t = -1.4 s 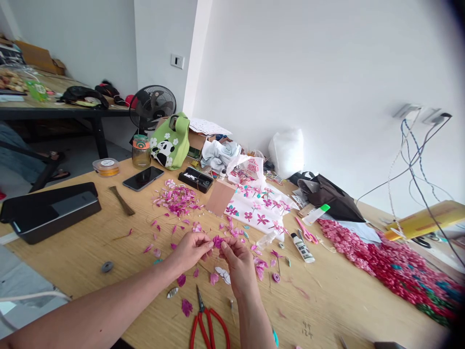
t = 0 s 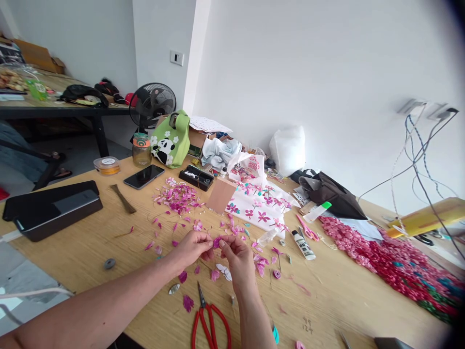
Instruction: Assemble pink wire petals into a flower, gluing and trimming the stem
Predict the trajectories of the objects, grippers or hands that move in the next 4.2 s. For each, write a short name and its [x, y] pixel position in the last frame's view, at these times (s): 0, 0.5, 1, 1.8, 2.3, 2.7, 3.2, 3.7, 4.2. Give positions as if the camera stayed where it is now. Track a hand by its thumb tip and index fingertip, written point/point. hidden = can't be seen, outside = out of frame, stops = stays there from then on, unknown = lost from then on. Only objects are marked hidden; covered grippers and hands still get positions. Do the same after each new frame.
pink wire petal: hidden hidden hidden hidden hidden hidden hidden [253, 270] [245, 246]
left hand: [219, 243]/[216, 252] [219, 247]/[213, 251] [218, 247]/[214, 254] [219, 246]/[212, 253] [218, 246]/[216, 251] [216, 246]/[213, 251] [215, 240]/[207, 248] stops
right hand: [220, 239]/[220, 239] [219, 239]/[216, 240] [220, 240]/[221, 248] [218, 243]/[217, 247] [223, 245]/[220, 250] [220, 244]/[218, 248] [257, 255]/[242, 247] [266, 257]/[254, 256] [249, 244]/[245, 250]

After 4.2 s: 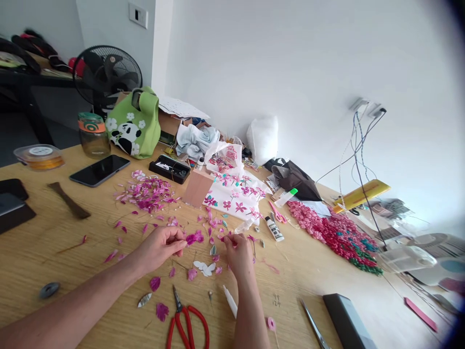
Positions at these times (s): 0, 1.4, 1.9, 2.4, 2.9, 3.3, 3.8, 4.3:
pink wire flower cluster: [191, 238] [187, 226] [187, 226] [186, 224] [194, 234] stops
pink wire petal: [223, 239] [182, 252] [181, 246] [177, 245] [178, 254] hidden hidden hidden
left hand: [190, 242]/[182, 250] [183, 230]/[182, 238] [183, 230]/[181, 239] [180, 227]/[180, 235] [189, 236]/[187, 241] [182, 236]/[186, 243] stops
right hand: [226, 237]/[222, 243] [186, 244]/[187, 245] [184, 245]/[187, 243] [186, 245]/[182, 243] [180, 254]/[181, 260] [177, 253]/[178, 261] [179, 256]/[175, 257] [181, 255]/[179, 264]

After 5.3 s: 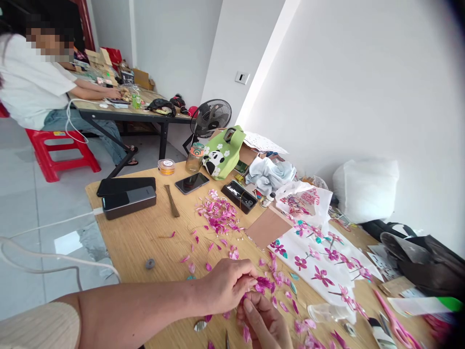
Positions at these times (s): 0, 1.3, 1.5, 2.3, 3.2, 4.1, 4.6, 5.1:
pink wire flower cluster: [264, 283] [261, 283] [261, 281] [255, 267] [257, 272] [258, 280] [260, 291] [260, 293]
pink wire petal: hidden hidden hidden [245, 288] [262, 289] [265, 288] hidden hidden
left hand: [253, 280]/[252, 290] [250, 281]/[254, 290] [249, 278]/[253, 288] [252, 268]/[246, 276] [256, 276]/[248, 280] [257, 284]/[249, 287] [266, 298]/[256, 297] [266, 301]/[257, 302]
right hand: [246, 300]/[238, 305] [243, 294]/[238, 304] [245, 296]/[239, 303] [261, 290]/[248, 294] [268, 292]/[263, 289] [272, 293]/[267, 285] [269, 294]/[265, 293] [268, 293]/[264, 290]

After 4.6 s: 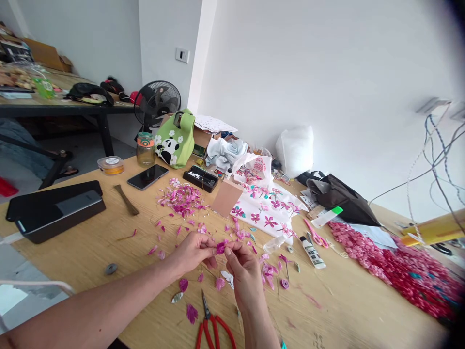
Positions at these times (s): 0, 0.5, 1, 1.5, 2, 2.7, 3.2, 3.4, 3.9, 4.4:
pink wire flower cluster: [221, 248] [222, 250] [222, 250] [222, 250] [222, 249] [223, 248] [221, 248] [218, 238] [214, 231] [215, 232]
left hand: [225, 251]/[219, 255] [225, 253]/[220, 258] [226, 251]/[221, 258] [227, 252]/[218, 257] [224, 250]/[217, 256] [224, 254]/[219, 259] [219, 251]/[215, 257] [216, 241]/[212, 247] [214, 233]/[210, 240] [214, 235]/[210, 242]
right hand: [227, 247]/[226, 248] [227, 247]/[226, 247] [228, 246]/[229, 247] [227, 245]/[227, 247] [232, 243]/[222, 248] [225, 246]/[225, 255] [224, 246]/[221, 256] [227, 246]/[225, 247] [200, 280]/[190, 288] [187, 280]/[181, 285]

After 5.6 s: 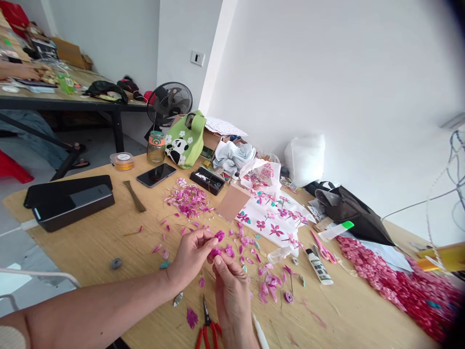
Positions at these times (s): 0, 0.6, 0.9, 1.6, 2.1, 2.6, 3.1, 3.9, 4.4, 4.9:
pink wire flower cluster: [219, 236] [221, 237] [220, 234] [224, 249] [224, 255] [227, 256] [227, 255] [226, 255] [226, 254] [230, 252]
round magenta wire petal: [214, 254] [214, 258] [213, 258] [228, 254] hidden hidden hidden hidden hidden hidden
left hand: [220, 239]/[216, 247] [222, 239]/[216, 250] [218, 238]/[215, 248] [223, 249]/[218, 255] [230, 257]/[220, 262] [230, 254]/[219, 259] [230, 254]/[220, 261] [229, 256]/[221, 261] [225, 256]/[220, 265] [230, 259]/[228, 260]
right hand: [216, 259]/[219, 254] [222, 257]/[218, 256] [220, 259]/[214, 264] [232, 254]/[227, 259] [230, 255]/[225, 258] [233, 256]/[228, 258] [233, 257]/[227, 258] [229, 254]/[229, 247] [227, 253]/[224, 259] [231, 254]/[228, 262]

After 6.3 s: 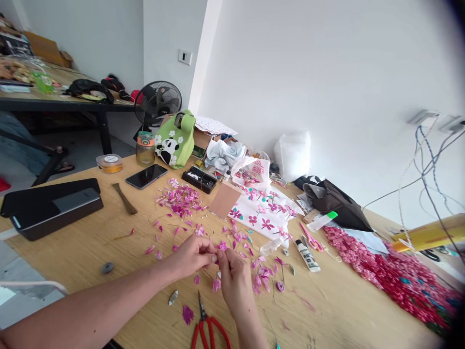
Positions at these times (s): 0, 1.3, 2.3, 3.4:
pink wire flower cluster: [222, 247] [218, 259] [223, 247] [225, 253]

